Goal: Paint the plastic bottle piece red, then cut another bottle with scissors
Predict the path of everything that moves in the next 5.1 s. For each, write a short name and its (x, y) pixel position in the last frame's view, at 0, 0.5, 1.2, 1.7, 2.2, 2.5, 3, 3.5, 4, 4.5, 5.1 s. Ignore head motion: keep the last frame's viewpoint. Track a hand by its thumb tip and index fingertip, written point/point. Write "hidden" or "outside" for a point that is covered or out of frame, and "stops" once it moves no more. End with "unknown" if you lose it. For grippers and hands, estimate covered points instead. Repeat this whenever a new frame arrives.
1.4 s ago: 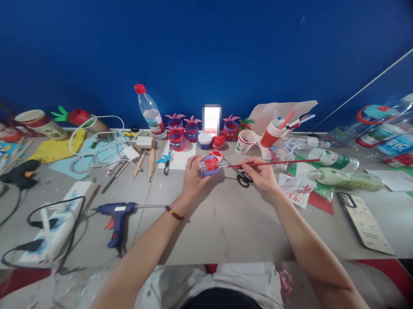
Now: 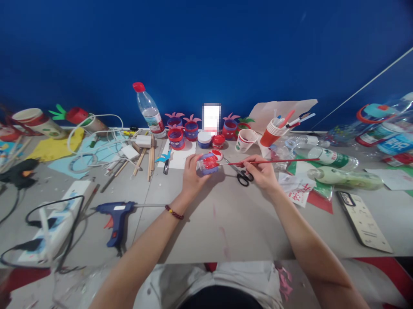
long red paintbrush: (266, 161) (263, 167) (265, 162) (262, 168) (267, 161) (261, 167) (264, 162) (274, 166) (271, 184) (268, 180) (274, 175)
right hand: (242, 162)/(242, 165) (238, 166)/(237, 167) (242, 163)/(241, 166) (236, 167)/(234, 169) (245, 161)/(243, 163) (239, 165)/(238, 167) (242, 162)/(242, 164) (245, 163)/(243, 165) (238, 174)/(233, 176) (236, 175)/(232, 176) (242, 168)/(239, 170)

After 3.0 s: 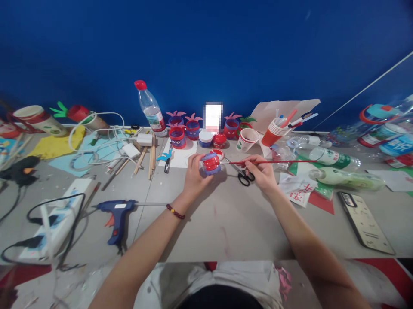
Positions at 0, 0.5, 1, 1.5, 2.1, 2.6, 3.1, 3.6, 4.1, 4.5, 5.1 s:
long red paintbrush: (266, 161) (276, 166) (273, 184) (271, 180) (276, 175) (273, 188) (273, 182) (281, 179) (281, 163) (281, 150) (266, 159)
right hand: (244, 161)/(244, 164) (247, 162)/(245, 164) (240, 174)/(235, 175) (238, 174)/(234, 175) (244, 168)/(241, 170) (238, 177)/(233, 178) (239, 174)/(235, 175) (245, 169)/(242, 171) (258, 159)/(255, 161) (253, 150)/(253, 153) (243, 159)/(242, 162)

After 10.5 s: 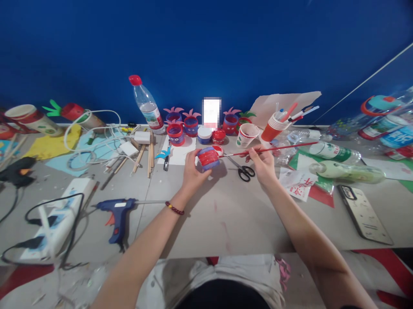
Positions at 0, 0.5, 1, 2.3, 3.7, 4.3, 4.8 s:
long red paintbrush: (269, 149) (264, 153) (266, 150) (261, 156) (262, 155) (264, 152) (270, 150)
right hand: (249, 148)/(249, 153) (238, 154)/(240, 158) (243, 151)/(244, 155) (234, 159)/(233, 162) (238, 156)/(239, 159) (241, 152)/(242, 156) (249, 148)/(249, 152)

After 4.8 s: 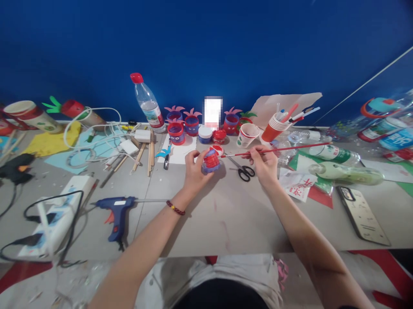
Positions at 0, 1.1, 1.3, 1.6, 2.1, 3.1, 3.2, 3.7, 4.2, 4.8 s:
long red paintbrush: (271, 150) (270, 150) (265, 152) (262, 155) (264, 150) (265, 154) (265, 152) (270, 148) (269, 151) (268, 151)
right hand: (250, 148)/(250, 152) (248, 149)/(249, 152) (245, 151)/(246, 155) (238, 156)/(238, 160) (244, 151)/(244, 155) (239, 155)/(240, 160) (240, 154)/(242, 158) (249, 148)/(248, 153) (248, 151)/(247, 155) (246, 151)/(246, 156)

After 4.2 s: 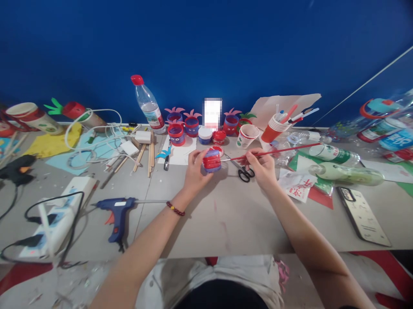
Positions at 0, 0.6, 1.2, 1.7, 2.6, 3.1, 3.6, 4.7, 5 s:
right hand: (248, 152)/(247, 156) (246, 152)/(246, 156) (247, 152)/(247, 155) (243, 155)/(242, 159) (238, 158)/(237, 162) (243, 153)/(243, 157) (253, 149)/(253, 153) (249, 150)/(248, 154) (253, 148)/(252, 151)

